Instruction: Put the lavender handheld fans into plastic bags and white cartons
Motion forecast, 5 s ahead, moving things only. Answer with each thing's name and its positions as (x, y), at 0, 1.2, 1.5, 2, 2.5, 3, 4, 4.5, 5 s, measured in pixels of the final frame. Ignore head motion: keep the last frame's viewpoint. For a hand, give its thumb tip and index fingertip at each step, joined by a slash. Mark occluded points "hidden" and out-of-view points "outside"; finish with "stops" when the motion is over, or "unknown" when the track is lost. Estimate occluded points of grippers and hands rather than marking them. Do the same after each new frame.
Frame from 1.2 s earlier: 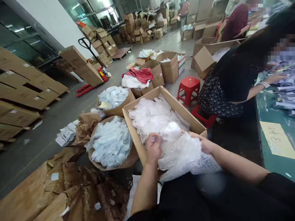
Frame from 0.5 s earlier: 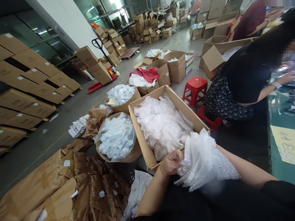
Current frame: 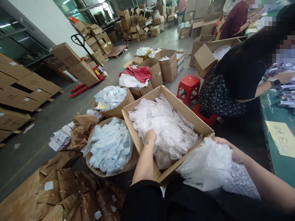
bundle of bubble-wrap bags: hidden (225, 182) (220, 174) (211, 167) (204, 163) (208, 170) (239, 191) (210, 172) (209, 166)
left hand: (160, 132)/(157, 131) (187, 147)/(186, 153) (204, 175)/(200, 160) (189, 162)/(186, 161) (145, 124)/(145, 122) (174, 137)/(173, 135) (209, 161)/(208, 161) unknown

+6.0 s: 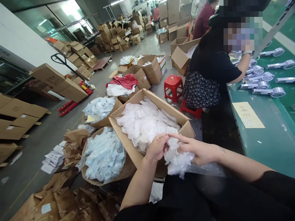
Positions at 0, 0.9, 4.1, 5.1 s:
bundle of bubble-wrap bags: (184, 161) (190, 155) (212, 160) (241, 173)
left hand: (169, 137)/(171, 138) (151, 130)/(150, 128) (177, 125)/(177, 126) (237, 149)/(234, 150)
right hand: (190, 160)/(181, 157) (202, 163)/(192, 161) (220, 162)/(212, 150) (253, 169)/(247, 157)

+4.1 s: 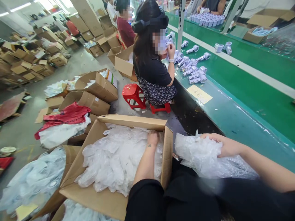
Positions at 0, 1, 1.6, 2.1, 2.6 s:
bundle of bubble-wrap bags: (207, 158) (229, 151) (268, 141) (279, 142) (268, 134)
left hand: (159, 135)/(159, 135) (214, 131)/(212, 132) (266, 136)/(258, 126) (277, 139)/(263, 129) (253, 111)/(246, 103)
right hand: (214, 156)/(201, 146) (233, 142)/(222, 132) unknown

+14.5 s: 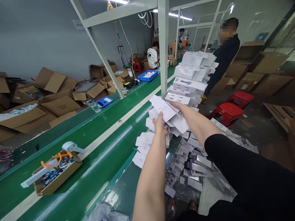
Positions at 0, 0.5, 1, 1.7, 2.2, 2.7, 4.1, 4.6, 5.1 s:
stack of white fan cartons: (167, 113) (165, 114) (159, 118) hidden hidden hidden hidden hidden hidden
stack of white fan cartons: hidden hidden hidden (224, 166) (224, 166) (227, 166) (229, 182) (219, 186) (220, 187)
white fan carton: hidden hidden hidden hidden hidden hidden (225, 166) (228, 168) (230, 174)
left hand: (161, 112)/(154, 117) (162, 116)/(160, 117) (161, 132)/(159, 131) (205, 192)/(205, 194) (212, 167)/(213, 167) (221, 165)/(222, 160) (222, 182)/(225, 185) (224, 169)/(225, 163) (230, 175)/(230, 171)
right hand: (167, 99)/(168, 106) (173, 118)/(169, 106) (163, 114)/(164, 107) (246, 185)/(239, 182) (229, 193)/(224, 195) (239, 173)/(250, 180) unknown

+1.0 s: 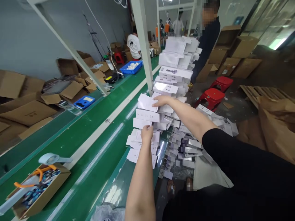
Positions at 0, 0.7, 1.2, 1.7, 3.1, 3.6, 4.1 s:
stack of white fan cartons: hidden (211, 144) (211, 144) (213, 144) (216, 156) (208, 161) (209, 161)
white fan carton: hidden hidden hidden hidden (212, 144) (215, 145) (216, 150)
left hand: (152, 126)/(150, 125) (198, 170)/(198, 171) (202, 147)/(203, 147) (209, 144)/(209, 140) (210, 158)/(213, 159) (211, 147)/(212, 141) (216, 151)/(216, 147)
right hand: (151, 107)/(152, 100) (229, 156)/(224, 155) (216, 165)/(213, 167) (223, 148)/(231, 151) unknown

